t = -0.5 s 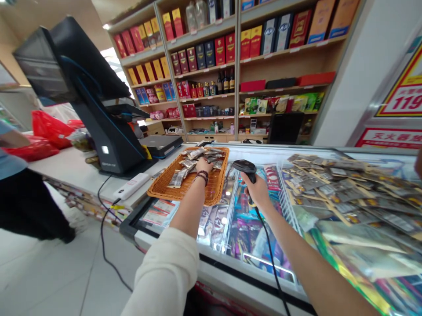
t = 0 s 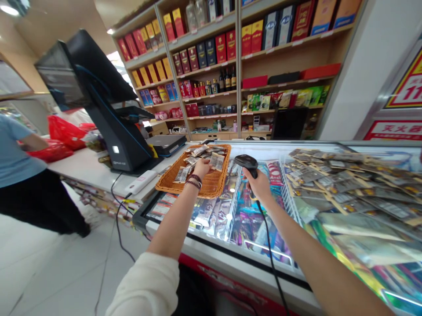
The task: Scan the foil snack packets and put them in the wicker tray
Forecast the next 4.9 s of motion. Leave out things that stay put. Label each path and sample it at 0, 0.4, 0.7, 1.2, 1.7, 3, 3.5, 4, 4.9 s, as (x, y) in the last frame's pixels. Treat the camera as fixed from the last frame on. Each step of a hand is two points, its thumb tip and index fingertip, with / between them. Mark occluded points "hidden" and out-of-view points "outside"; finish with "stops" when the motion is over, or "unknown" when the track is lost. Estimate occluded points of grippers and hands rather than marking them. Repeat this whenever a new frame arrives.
black corded barcode scanner: (249, 165) (269, 165) (280, 172) (273, 176) (278, 174) (306, 156) (260, 165) (259, 165) (294, 169)
foil snack packet: (216, 162) (239, 153) (241, 161) (240, 161) (241, 162) hidden hidden hidden hidden
foil snack packet: (182, 175) (182, 175) (182, 175) (182, 175) (182, 175) (182, 175) hidden hidden (252, 159)
left hand: (216, 163)/(213, 161) (238, 159)/(236, 156) (243, 168)/(240, 168) (243, 167)/(239, 167) (244, 168)/(240, 168) (228, 157)/(228, 151) (200, 166)/(189, 162) unknown
right hand: (242, 166)/(246, 175) (262, 167)/(264, 178) (273, 174)/(278, 186) (265, 178)/(272, 192) (270, 175)/(277, 188) (297, 157)/(299, 171) (253, 168)/(258, 179) (252, 169)/(257, 179) (286, 172)/(288, 185)

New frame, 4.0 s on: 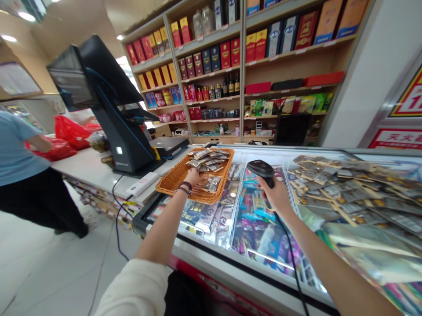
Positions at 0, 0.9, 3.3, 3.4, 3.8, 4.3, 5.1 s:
black corded barcode scanner: (263, 171) (300, 176) (372, 162) (339, 160) (272, 165) (273, 169) (276, 175)
foil snack packet: hidden hidden hidden hidden hidden (199, 158) (210, 177)
right hand: (257, 175)/(261, 185) (292, 179)/(294, 192) (357, 164)/(356, 181) (327, 160)/(327, 175) (265, 167)/(268, 177) (265, 172)/(269, 184) (269, 178)/(271, 189)

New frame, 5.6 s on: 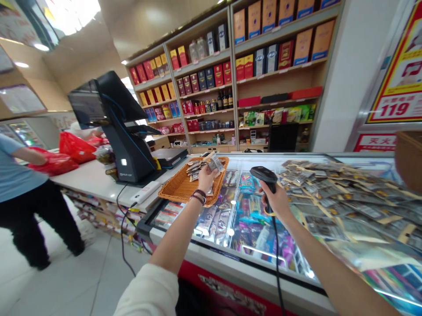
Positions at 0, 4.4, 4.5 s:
black corded barcode scanner: (265, 177) (286, 176) (287, 176)
left hand: (220, 170)/(215, 165) (250, 176)/(245, 171) (251, 178)/(247, 173)
right hand: (260, 180)/(262, 190) (279, 178)/(285, 191) (280, 180)/(286, 192)

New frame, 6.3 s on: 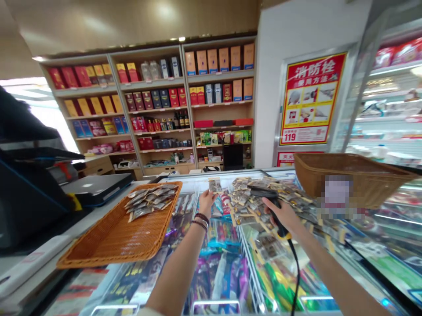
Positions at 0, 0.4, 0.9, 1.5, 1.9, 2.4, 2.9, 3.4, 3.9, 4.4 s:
black corded barcode scanner: (267, 195) (294, 198) (255, 198) (215, 206) (214, 206) (215, 207) (219, 208) (217, 208) (222, 210) (220, 215)
foil snack packet: (214, 186) (248, 183) hidden hidden hidden hidden hidden hidden hidden hidden
foil snack packet: hidden hidden hidden hidden hidden (150, 220) (162, 207) (183, 195) (194, 201) (193, 201)
left hand: (215, 190)/(213, 190) (251, 185)/(247, 181) (213, 196)/(211, 192) (162, 211)/(162, 191) (163, 205)/(170, 195) (136, 229)/(154, 219) (158, 221)/(153, 217) (188, 204)/(185, 202) (199, 203)/(197, 210) (196, 203)/(193, 211)
right hand: (261, 198)/(268, 209) (285, 200)/(293, 215) (248, 200)/(255, 211) (208, 209)/(217, 218) (207, 211)/(216, 220) (207, 210)/(216, 219) (212, 210)/(219, 219) (211, 214)/(218, 223) (218, 217)/(225, 227) (213, 222)/(223, 232)

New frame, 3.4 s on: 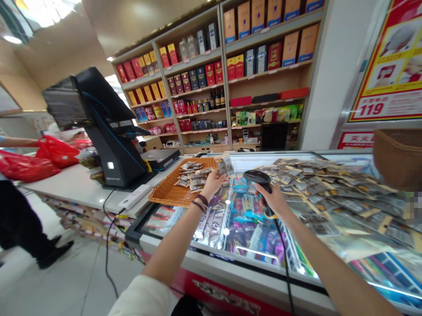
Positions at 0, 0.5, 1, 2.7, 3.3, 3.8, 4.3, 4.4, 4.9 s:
black corded barcode scanner: (259, 180) (264, 183) (261, 186) (312, 175) (247, 179) (250, 179) (248, 179) (248, 180) (255, 176)
foil snack packet: (225, 166) (234, 174) (232, 174) hidden hidden hidden hidden hidden hidden
foil snack packet: hidden hidden hidden hidden (206, 171) (208, 171) (207, 173) (206, 174) (226, 163)
left hand: (230, 174)/(226, 172) (238, 176)/(236, 181) (235, 175)/(232, 182) unknown
right hand: (253, 183)/(259, 193) (260, 187)/(266, 198) (255, 191)/(263, 202) (303, 175)/(309, 188) (241, 180)/(247, 190) (244, 181)/(249, 194) (243, 183)/(247, 194) (243, 183)/(247, 194) (250, 180)/(254, 189)

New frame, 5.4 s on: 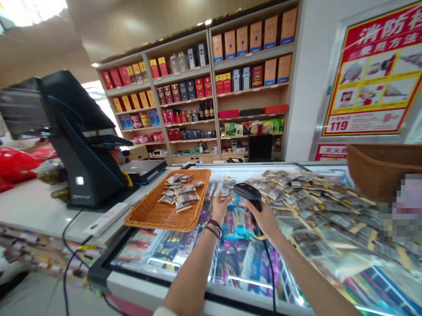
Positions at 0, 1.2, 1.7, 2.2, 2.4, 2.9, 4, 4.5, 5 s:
black corded barcode scanner: (250, 195) (268, 192) (357, 193) (313, 192) (273, 185) (241, 197) (244, 199) (247, 198) (241, 201)
foil snack packet: (225, 188) (228, 187) (281, 175) hidden hidden hidden hidden hidden hidden
foil snack packet: hidden hidden hidden hidden hidden (189, 197) (193, 186) (204, 186) (214, 185)
left hand: (235, 196)/(229, 195) (234, 193)/(227, 190) (274, 182)/(269, 175) (232, 187)/(235, 181) (199, 183)/(202, 179) (186, 198)/(185, 196) (191, 188)/(188, 191) unknown
right hand: (244, 198)/(249, 211) (263, 195)/(266, 207) (341, 193)/(345, 207) (302, 191)/(308, 204) (264, 186)/(269, 197) (234, 200)/(240, 210) (238, 200)/(243, 212) (240, 200)/(244, 211) (236, 205)/(242, 218)

